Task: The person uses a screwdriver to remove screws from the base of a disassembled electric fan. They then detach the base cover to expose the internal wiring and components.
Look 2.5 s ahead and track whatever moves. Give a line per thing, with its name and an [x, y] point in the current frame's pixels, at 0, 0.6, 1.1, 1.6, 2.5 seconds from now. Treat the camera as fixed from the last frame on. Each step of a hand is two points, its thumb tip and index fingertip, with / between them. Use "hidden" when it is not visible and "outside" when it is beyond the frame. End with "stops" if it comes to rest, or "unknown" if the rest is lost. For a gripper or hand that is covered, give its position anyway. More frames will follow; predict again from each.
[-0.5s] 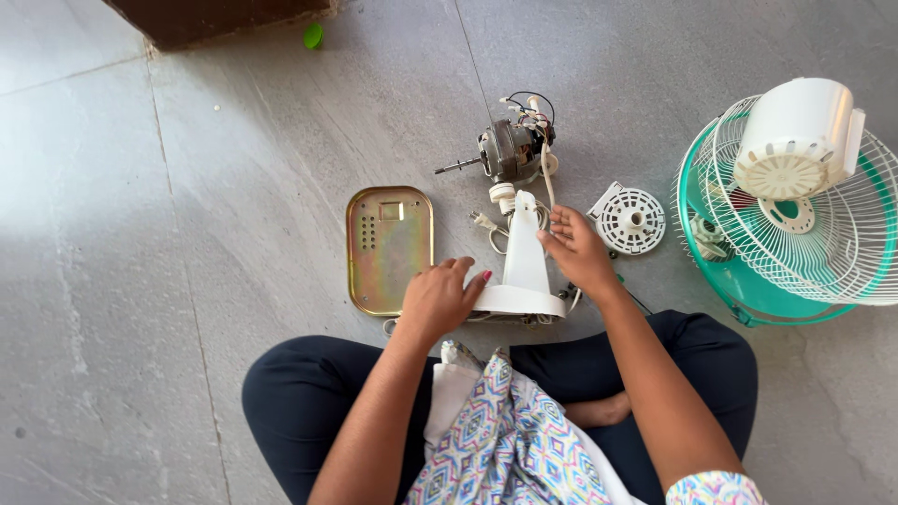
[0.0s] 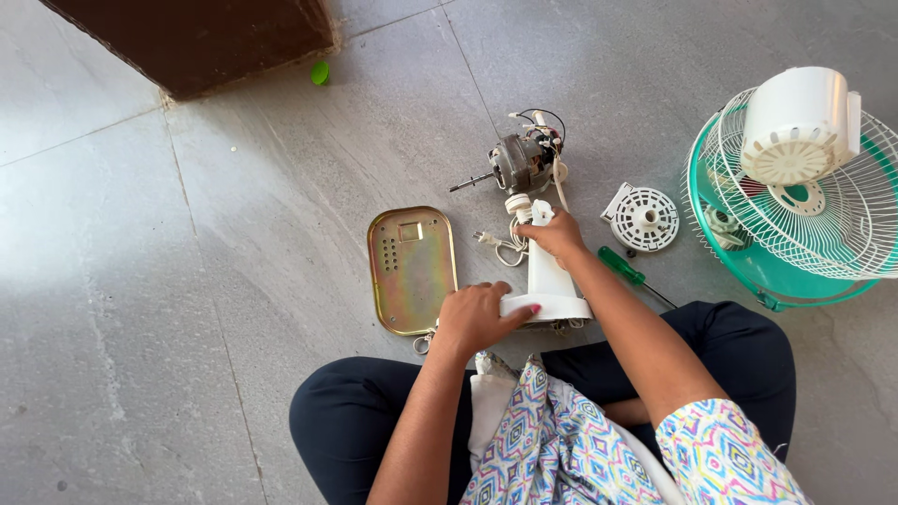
white fan stand with attached motor: [547, 257] [560, 269] [574, 264] [543, 252] [536, 239]
left hand: [535, 310]/[503, 294] [516, 356]/[528, 318] [522, 364]/[553, 294] [528, 323]/[532, 252] [503, 279]/[511, 245]
right hand: [516, 232]/[531, 220] [536, 236]/[552, 223] [546, 219]/[570, 196] [528, 241]/[556, 210] [536, 230]/[565, 208]

